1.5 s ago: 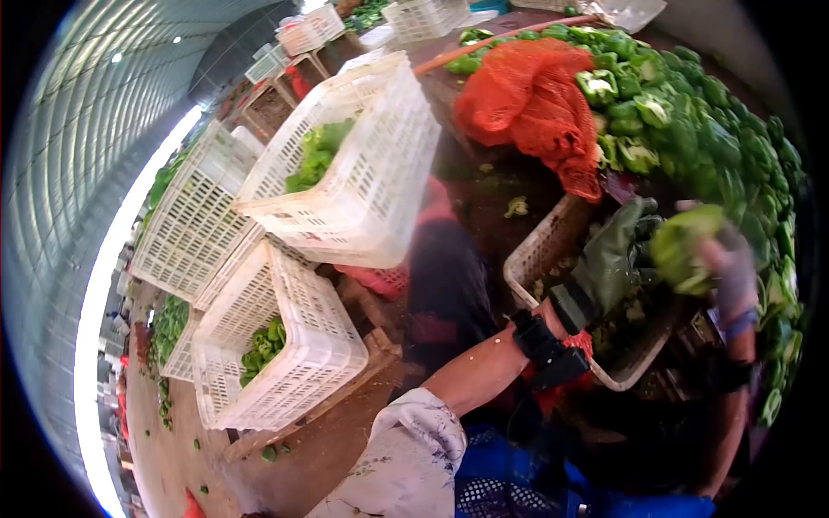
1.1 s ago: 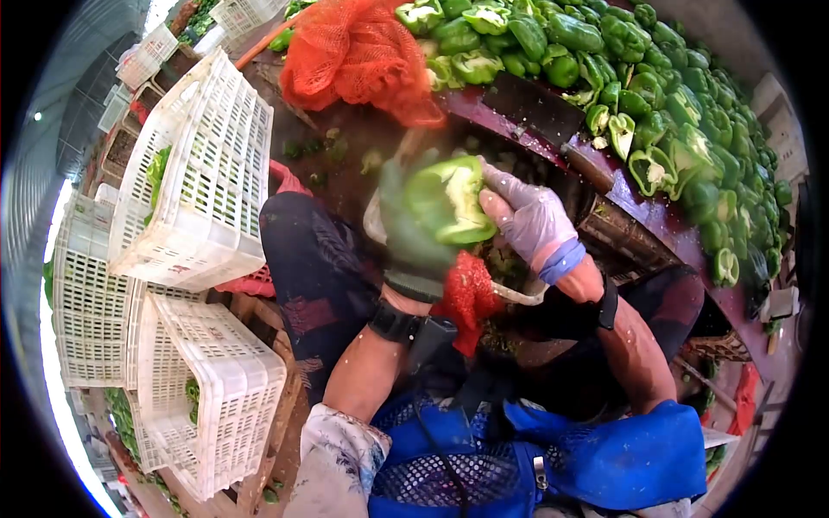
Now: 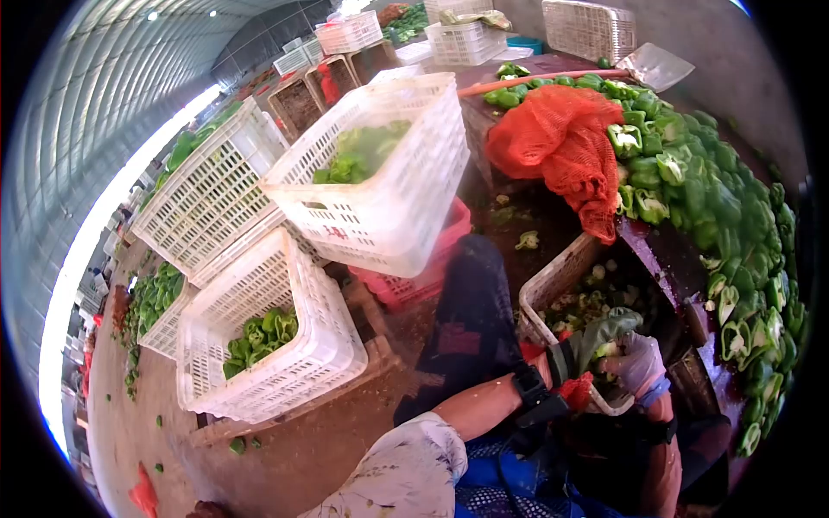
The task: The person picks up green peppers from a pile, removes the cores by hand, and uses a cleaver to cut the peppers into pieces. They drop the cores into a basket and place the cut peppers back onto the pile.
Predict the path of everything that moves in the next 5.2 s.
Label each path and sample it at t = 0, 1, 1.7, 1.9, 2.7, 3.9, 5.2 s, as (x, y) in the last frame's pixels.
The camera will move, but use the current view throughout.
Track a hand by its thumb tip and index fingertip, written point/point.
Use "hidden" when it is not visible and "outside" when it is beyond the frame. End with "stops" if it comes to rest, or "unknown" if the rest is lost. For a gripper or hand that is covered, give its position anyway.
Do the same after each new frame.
green pepper half: (606, 355) (607, 305) (657, 345) (644, 279) hidden hidden hidden
green pepper half: (736, 342) (736, 342) (736, 342) (736, 342) (732, 335) (621, 351) hidden
left hand: (625, 343)/(639, 326) (595, 266)/(617, 260) (661, 315)/(667, 284) (668, 291)/(677, 258) (421, 106)/(408, 83) (640, 323)/(648, 325) (580, 171)/(584, 145)
right hand: (604, 367)/(608, 354) (641, 326)/(640, 319) (645, 326)/(646, 318) (652, 317)/(648, 322) (733, 343)/(737, 335) (622, 367)/(629, 358) unknown

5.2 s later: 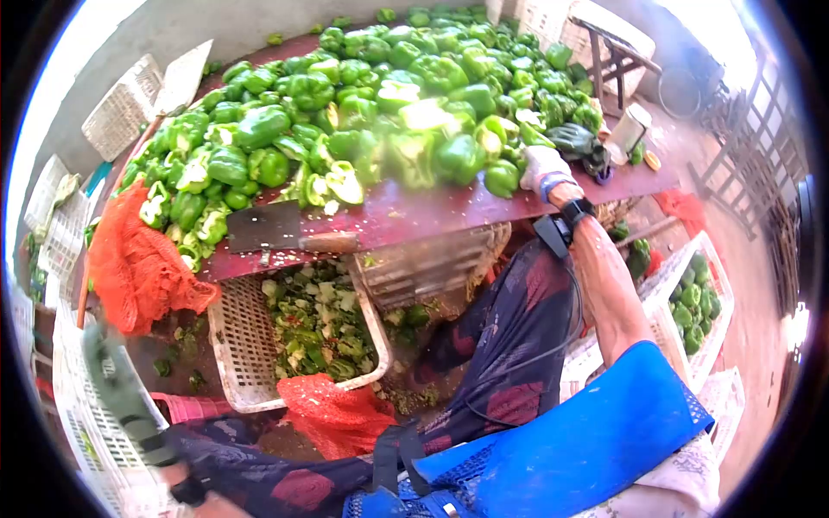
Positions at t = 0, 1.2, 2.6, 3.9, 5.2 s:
cleaver with wooden handle: (275, 229) (275, 229) (188, 309) (198, 320) (330, 155)
open-topped green pepper: (523, 158) (269, 366) (221, 360) (223, 362) (241, 359)
left hand: (110, 343)/(93, 325) (248, 347)/(262, 335) (187, 368)/(204, 347) (195, 360)/(211, 341) (201, 356)/(218, 344)
right hand: (520, 178)/(527, 160) (284, 378)/(263, 364) (257, 397)/(258, 369) (260, 391)/(255, 376) (261, 326)/(234, 308)

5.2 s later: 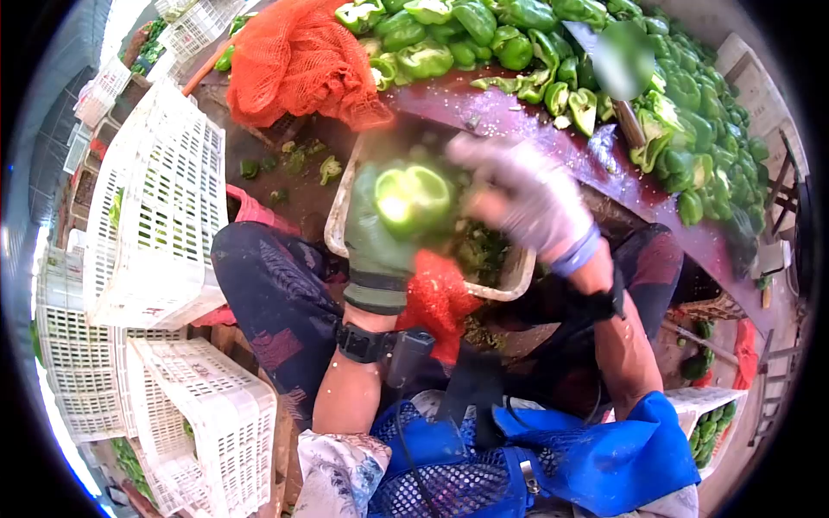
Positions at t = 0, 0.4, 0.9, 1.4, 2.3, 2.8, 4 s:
open-topped green pepper: (412, 198) (426, 207) (424, 205) (414, 200) (96, 218) hidden hidden
large green pepper half: hidden hidden hidden hidden hidden (527, 12) (480, 92)
left hand: (364, 167)/(393, 167) (413, 186)/(418, 180) (410, 177)/(429, 179) (369, 173)/(392, 162) (63, 186)/(53, 175) (367, 137)/(371, 121) (450, 121)/(437, 102)
right hand: (489, 179)/(477, 140) (431, 239)/(414, 201) (441, 235)/(425, 208) (486, 167)/(489, 150) (511, 166)/(516, 160) (539, 38)/(550, 20) (487, 91)/(483, 41)

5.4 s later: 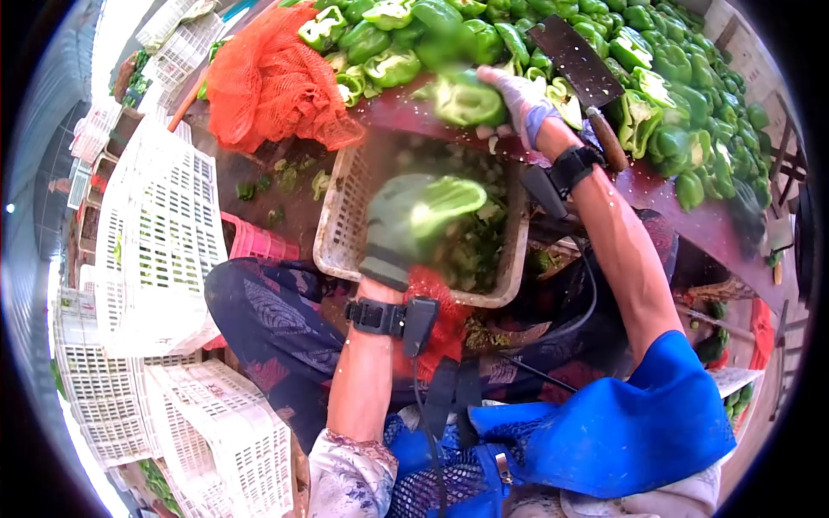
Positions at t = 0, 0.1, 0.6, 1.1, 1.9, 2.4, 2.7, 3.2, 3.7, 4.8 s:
narrow green pepper piece: (446, 205) (431, 199) (429, 218) (427, 242) (402, 218) hidden hidden hidden hidden hidden
large green pepper half: (468, 101) (474, 82) (464, 82) (464, 82) (464, 82) (447, 69) (425, 80) (370, 233) (396, 241) (380, 235)
left hand: (422, 191)/(431, 177) (413, 191)/(419, 175) (420, 182)/(429, 170) (429, 217)/(437, 186) (385, 216)/(386, 175) (86, 220)/(79, 201) (322, 159)/(343, 138) (364, 201)/(377, 173) (388, 207)/(407, 191) (344, 215)/(367, 173)
right hand: (479, 64)/(471, 82) (486, 52)/(485, 64) (433, 220)/(428, 192) (433, 271)/(419, 250) (422, 270)/(412, 253) (480, 69)/(478, 66) (450, 104)/(434, 81) (407, 271)/(379, 217) (405, 237)/(409, 229) (437, 219)/(440, 195)

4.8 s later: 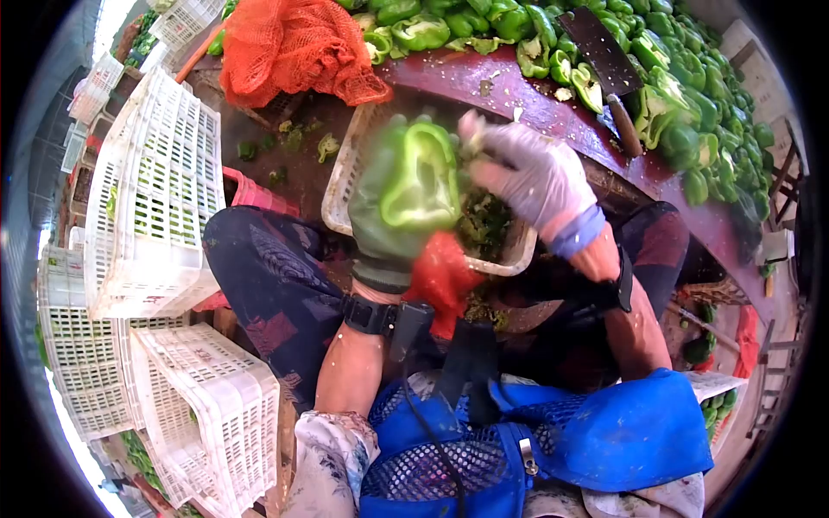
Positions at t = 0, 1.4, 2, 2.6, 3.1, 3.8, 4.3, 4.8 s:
cleaver with wooden handle: (602, 58) (602, 58) (602, 58) (602, 58) (604, 53) (654, 16) (659, 54) (659, 54)
large green pepper half: (420, 177) (463, 186) (451, 190) (279, 160) hidden hidden hidden hidden
left hand: (379, 156)/(404, 119) (443, 171)/(446, 130) (409, 160)/(440, 139) (233, 150)/(237, 114) (77, 181)/(79, 162) (406, 141)/(409, 124) (468, 162)/(472, 152) (465, 171)/(469, 160)
right hand: (474, 170)/(477, 148) (452, 196)/(456, 217) (484, 149)/(490, 140) (501, 172)/(520, 181) (587, 103)/(599, 88) (650, 56)/(664, 46) (524, 84)/(527, 55) (558, 29)/(546, 15)

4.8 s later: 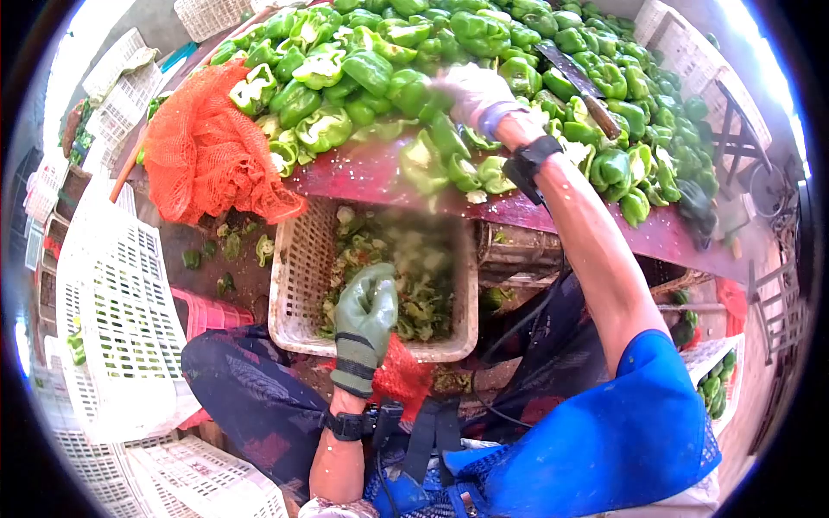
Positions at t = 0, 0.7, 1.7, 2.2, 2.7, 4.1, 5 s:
green pepper half: (440, 98) (339, 312) (354, 298) (353, 293) (338, 309) hidden hidden
small green pepper wedge: (495, 174) (495, 174) (495, 174) (495, 174) (495, 174) (492, 170) (366, 296)
left hand: (388, 283)/(390, 268) (279, 283)/(317, 247) (344, 298)/(358, 249) (336, 297)/(352, 254) (293, 292)/(324, 260) (94, 303)/(70, 279) (343, 307)/(345, 267)
right hand: (461, 93)/(445, 81) (380, 279)/(349, 260) (362, 314)/(373, 318) (356, 317)/(363, 301) (389, 271)/(392, 254) (501, 173)/(508, 154) (434, 252)/(431, 222)

